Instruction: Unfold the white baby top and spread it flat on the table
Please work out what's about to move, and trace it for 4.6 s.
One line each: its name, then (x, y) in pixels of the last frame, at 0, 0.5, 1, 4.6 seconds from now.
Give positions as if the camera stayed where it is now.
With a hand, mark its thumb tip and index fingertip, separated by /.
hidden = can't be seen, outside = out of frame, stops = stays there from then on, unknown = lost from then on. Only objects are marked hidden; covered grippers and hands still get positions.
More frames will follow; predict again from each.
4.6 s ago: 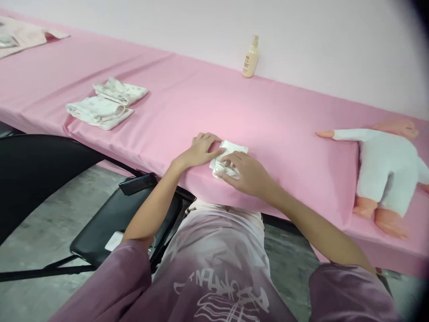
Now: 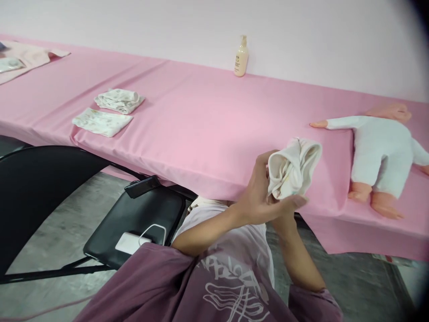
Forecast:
white patterned baby top: (294, 169) (264, 192) (261, 197) (254, 129)
left hand: (307, 210)/(284, 156) (261, 211)/(254, 192) (235, 199)/(239, 188) (248, 109)/(244, 102)

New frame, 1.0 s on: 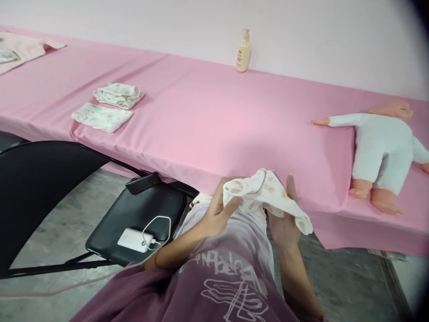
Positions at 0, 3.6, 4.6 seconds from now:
white patterned baby top: (265, 192) (256, 126) (256, 125)
left hand: (240, 194)/(243, 184) (250, 105)/(247, 97) (249, 102)/(245, 103)
right hand: (284, 200)/(289, 177) (271, 112)/(274, 105) (255, 119)/(260, 111)

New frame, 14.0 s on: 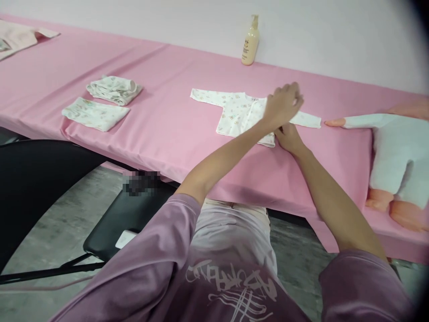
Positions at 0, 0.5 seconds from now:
left hand: (307, 93)/(299, 100) (259, 110)/(258, 103)
right hand: (269, 124)/(269, 129) (252, 137)/(258, 133)

